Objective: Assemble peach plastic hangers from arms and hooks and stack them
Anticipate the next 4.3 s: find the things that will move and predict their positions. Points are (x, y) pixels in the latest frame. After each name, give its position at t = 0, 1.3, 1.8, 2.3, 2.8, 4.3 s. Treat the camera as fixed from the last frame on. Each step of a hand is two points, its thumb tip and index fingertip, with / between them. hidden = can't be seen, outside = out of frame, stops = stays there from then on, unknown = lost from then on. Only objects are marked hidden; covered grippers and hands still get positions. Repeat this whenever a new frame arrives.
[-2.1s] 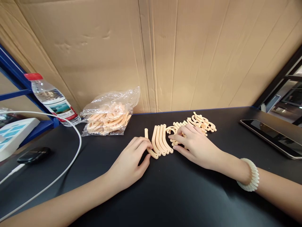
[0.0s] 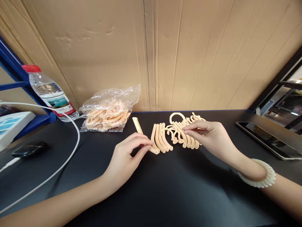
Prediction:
peach plastic hanger arm: (143, 137) (146, 156) (146, 165) (146, 160) (146, 156) (144, 154)
peach plastic hanger hook: (179, 115) (182, 143) (182, 146) (186, 142) (182, 143) (170, 140)
left hand: (148, 146)/(154, 146) (160, 162)/(155, 159) (162, 165)/(157, 168) (163, 164)/(157, 164) (161, 161)/(156, 161) (166, 164)/(157, 164)
right hand: (184, 131)/(185, 132) (174, 157)/(175, 158) (173, 162)/(176, 162) (174, 159)/(178, 160) (172, 158)/(172, 162) (186, 145)/(182, 140)

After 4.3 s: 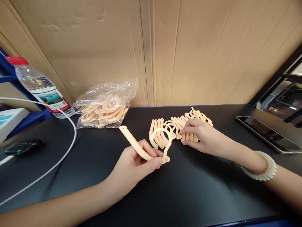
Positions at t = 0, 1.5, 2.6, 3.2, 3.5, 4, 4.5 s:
peach plastic hanger hook: (167, 136) (166, 136) (166, 143) (164, 147) (156, 151) (162, 151) (184, 169)
peach plastic hanger arm: hidden (183, 115) (180, 137) (183, 138) stops
left hand: (164, 160)/(154, 161) (164, 159)/(154, 160) (164, 164)/(149, 162) (165, 168)/(151, 166) (163, 168)/(150, 166) (165, 173)/(150, 169) (165, 171)/(147, 165)
right hand: (184, 141)/(180, 135) (185, 132)/(182, 109) (171, 163)/(168, 155) (172, 165)/(171, 158) (171, 167)/(170, 160) (171, 171)/(169, 164) (171, 171)/(169, 161)

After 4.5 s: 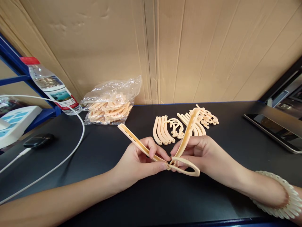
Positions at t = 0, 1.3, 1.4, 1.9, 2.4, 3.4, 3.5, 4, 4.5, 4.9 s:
peach plastic hanger arm: (142, 147) (142, 147) (141, 146) (141, 145) (139, 143) (142, 142) (142, 137) (155, 109) (157, 110) (160, 112)
peach plastic hanger hook: (188, 165) (172, 149) (172, 148) (172, 138) (170, 132) (167, 122) (167, 118) (171, 97) (163, 100) (164, 107)
peach plastic hanger arm: (187, 135) (190, 136) (191, 135) (193, 133) (190, 133) (189, 131) (190, 130) (184, 107) (179, 108) (179, 110)
left hand: (169, 166)/(151, 160) (170, 164)/(151, 160) (170, 164)/(151, 160) (167, 155)/(149, 157) (165, 150)/(148, 155) (148, 132)/(141, 136) (146, 130)/(139, 133) (155, 104)/(152, 103) (152, 104)/(151, 101) (156, 109)/(155, 105)
right hand: (174, 166)/(172, 157) (174, 162)/(173, 157) (174, 161)/(173, 156) (172, 157)/(172, 151) (168, 156)/(169, 149) (192, 123)/(192, 115) (193, 122)/(192, 114) (190, 99)/(188, 98) (185, 104)/(184, 102) (182, 106)/(181, 105)

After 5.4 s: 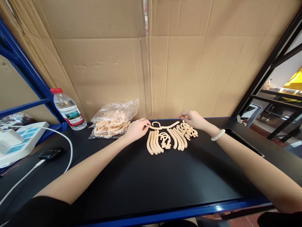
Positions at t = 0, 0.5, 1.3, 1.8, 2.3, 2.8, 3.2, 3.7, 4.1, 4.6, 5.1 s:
left hand: (148, 126)/(151, 127) (153, 153)/(159, 147) (153, 159)/(161, 149) (148, 150)/(153, 141) (150, 154)/(151, 143) (149, 155)/(152, 143) (149, 154)/(151, 143) (149, 153)/(152, 144) (147, 154)/(152, 144) (147, 153)/(151, 145) (148, 148)/(149, 146)
right hand: (182, 117)/(178, 120) (172, 147)/(166, 145) (167, 147)/(163, 145) (178, 135)/(173, 135) (174, 143)/(171, 143) (172, 144)/(168, 144) (177, 133)/(173, 134) (174, 135)/(168, 136) (174, 135)/(167, 135) (174, 136)/(168, 137) (176, 131)/(174, 132)

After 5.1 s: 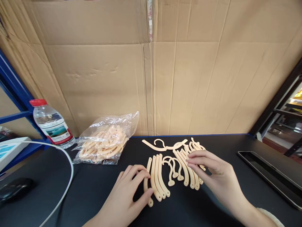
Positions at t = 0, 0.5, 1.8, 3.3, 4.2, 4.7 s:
peach plastic hanger arm: (146, 183) (131, 180) (147, 196) (147, 206) (145, 198) (141, 205)
peach plastic hanger hook: hidden (193, 156) (187, 179) (185, 180) (192, 179) (189, 175)
left hand: (150, 187)/(151, 182) (134, 178)/(137, 178) (156, 193)/(157, 193) (158, 200)/(159, 199) (157, 192)/(155, 193) (168, 205)/(163, 197)
right hand: (191, 164)/(188, 165) (188, 169)/(190, 168) (181, 193)/(181, 195) (181, 192)/(182, 197) (180, 191)/(179, 192) (173, 199)/(173, 175)

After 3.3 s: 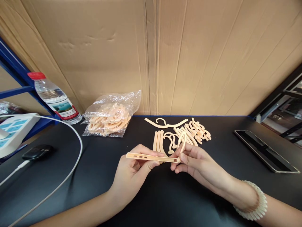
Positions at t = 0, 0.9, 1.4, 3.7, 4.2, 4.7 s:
peach plastic hanger arm: (151, 158) (148, 153) (146, 156) (139, 164) stops
peach plastic hanger hook: (183, 146) (189, 145) (186, 143) (170, 147) (170, 146) (169, 144)
left hand: (159, 160)/(160, 159) (158, 154)/(156, 155) (167, 162)/(163, 158) (167, 168)/(166, 162) (166, 168)/(165, 161) (166, 171)/(165, 163)
right hand: (179, 154)/(179, 158) (178, 153)/(177, 155) (171, 159)/(172, 144) unknown

